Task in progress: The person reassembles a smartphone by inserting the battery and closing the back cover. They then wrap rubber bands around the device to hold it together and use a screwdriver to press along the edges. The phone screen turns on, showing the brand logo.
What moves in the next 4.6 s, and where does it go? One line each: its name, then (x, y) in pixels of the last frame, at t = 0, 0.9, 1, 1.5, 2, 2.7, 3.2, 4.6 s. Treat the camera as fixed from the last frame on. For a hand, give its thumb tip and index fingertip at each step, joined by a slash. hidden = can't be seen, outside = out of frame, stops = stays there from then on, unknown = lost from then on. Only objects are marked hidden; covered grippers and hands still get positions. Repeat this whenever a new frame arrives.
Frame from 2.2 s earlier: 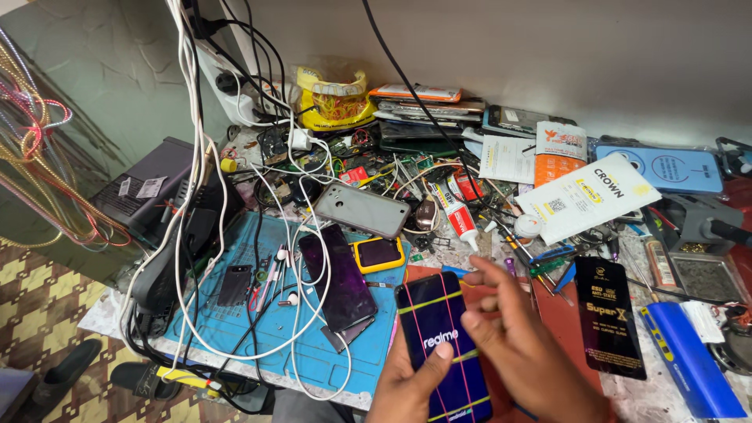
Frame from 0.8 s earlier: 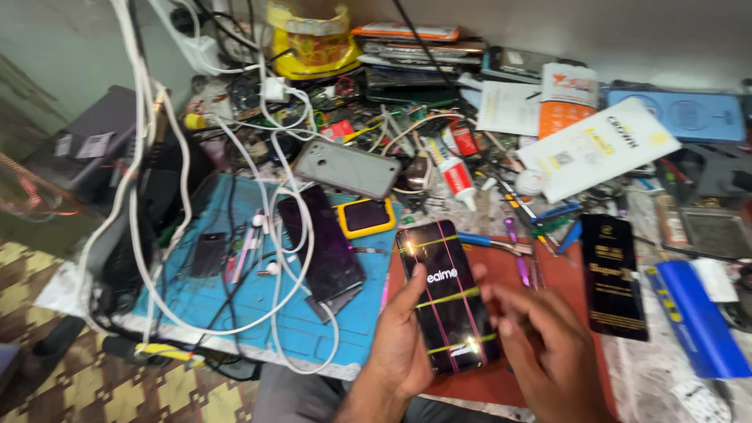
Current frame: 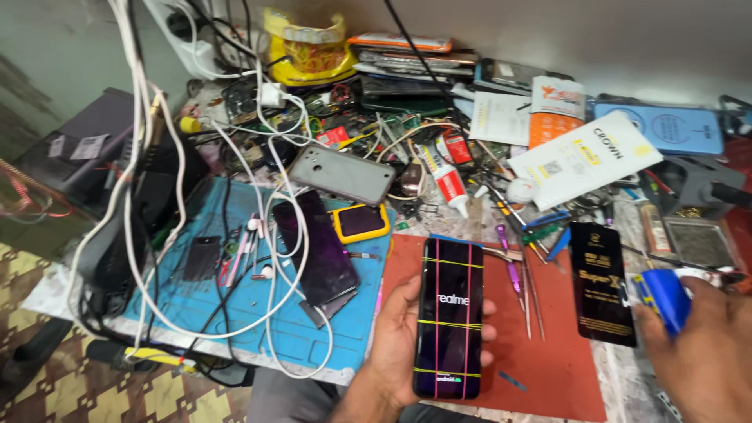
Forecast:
black realme smartphone with rubber bands: (450, 317) (439, 317) (438, 316) (439, 314) (437, 313) (436, 313) (436, 311) (416, 285)
blue-handled soldering iron: (664, 301) (546, 306) (548, 307) (545, 315) (542, 324) (535, 354) (531, 381) (529, 406)
left hand: (415, 279)/(473, 286) (411, 271)/(461, 291) (412, 271)/(461, 290) (414, 269)/(462, 286) (411, 267)/(460, 291) (410, 267)/(456, 281) (409, 263)/(460, 292) (393, 274)/(430, 235)
right hand: (641, 310)/(690, 286) (528, 325)/(538, 286) (528, 324)/(541, 282) (531, 336)/(535, 282) (529, 345)/(533, 294) (525, 379)/(524, 322) (529, 408)/(522, 343) (518, 384)/(507, 370)

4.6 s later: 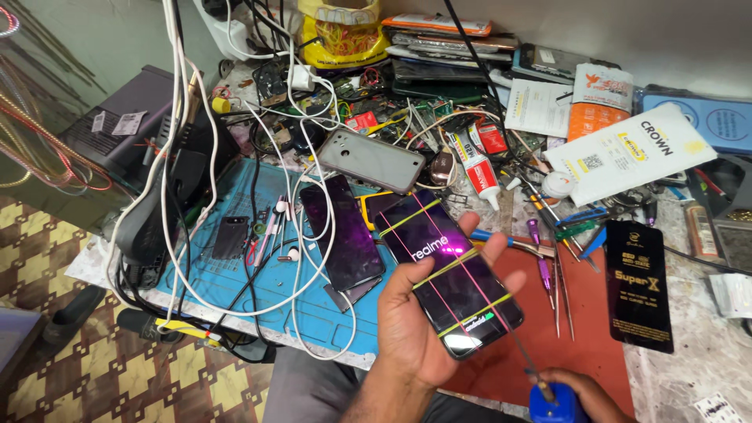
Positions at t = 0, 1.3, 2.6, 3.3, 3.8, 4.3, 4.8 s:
black realme smartphone with rubber bands: (448, 273) (444, 267) (458, 281) (471, 309) (478, 320) (475, 324) (479, 326)
blue-handled soldering iron: (550, 404) (542, 409) (615, 409) (638, 391) (643, 375) (644, 375) (661, 351)
left hand: (425, 261)/(464, 223) (420, 250)/(452, 206) (451, 263)/(483, 254) (472, 293)/(494, 267) (478, 306)/(503, 298) (475, 313)/(500, 302) (477, 325)/(502, 308)
right hand: (540, 381)/(529, 366) (538, 396)/(528, 380) outside/(598, 372) (612, 410)/(602, 343) (614, 392)/(621, 327) (620, 388)/(622, 329) (632, 371)/(637, 305)

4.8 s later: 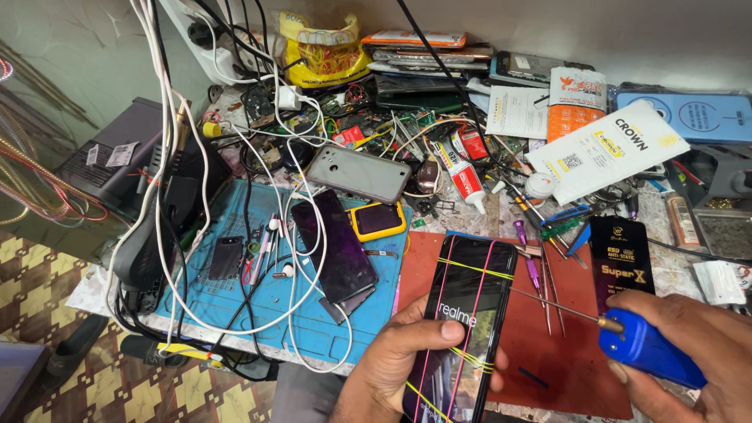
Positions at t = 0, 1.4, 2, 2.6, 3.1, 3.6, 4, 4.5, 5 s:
black realme smartphone with rubber bands: (461, 331) (444, 292) (437, 291) (427, 288) (452, 298) (459, 310) (470, 315) (451, 287) (442, 280)
blue-handled soldering iron: (640, 344) (583, 285) (591, 288) stops
left hand: (457, 330)/(483, 312) (440, 291)/(437, 267) (444, 295)/(438, 271) (436, 291)/(427, 266) (426, 296)/(423, 257) (433, 308)/(433, 260) (449, 311)/(446, 266) (451, 291)/(443, 272) (403, 251)/(435, 240)
right hand: (615, 366)/(614, 300) (556, 284)/(567, 243) (493, 316)/(506, 298) (483, 307)/(494, 290) (491, 349)/(520, 319) (500, 371)/(538, 337) (504, 372)/(537, 342) (492, 327)/(502, 303) (481, 320)/(486, 274)

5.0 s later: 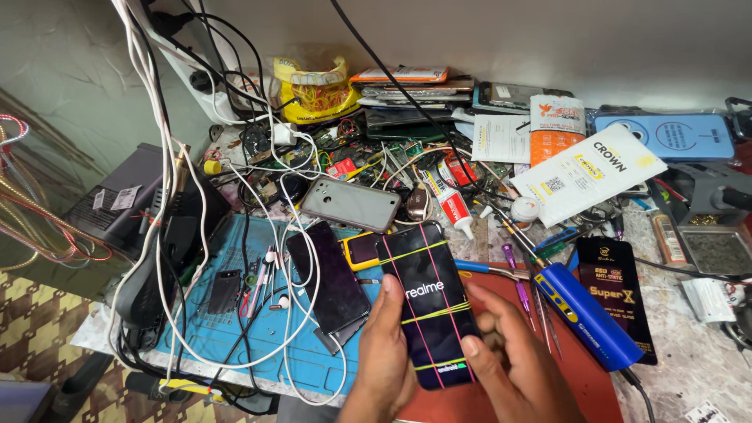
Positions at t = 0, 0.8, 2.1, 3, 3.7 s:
black realme smartphone with rubber bands: (431, 305) (455, 333) (444, 336) (489, 301) (452, 308)
left hand: (390, 278)/(423, 266) (378, 283)/(395, 252) (395, 289)/(395, 256) (459, 336)/(454, 297) (426, 319)/(443, 290)
right hand: (471, 344)/(475, 297) (457, 352)/(476, 297) (531, 362)/(568, 280) (505, 351)/(505, 291) (450, 372)/(447, 323)

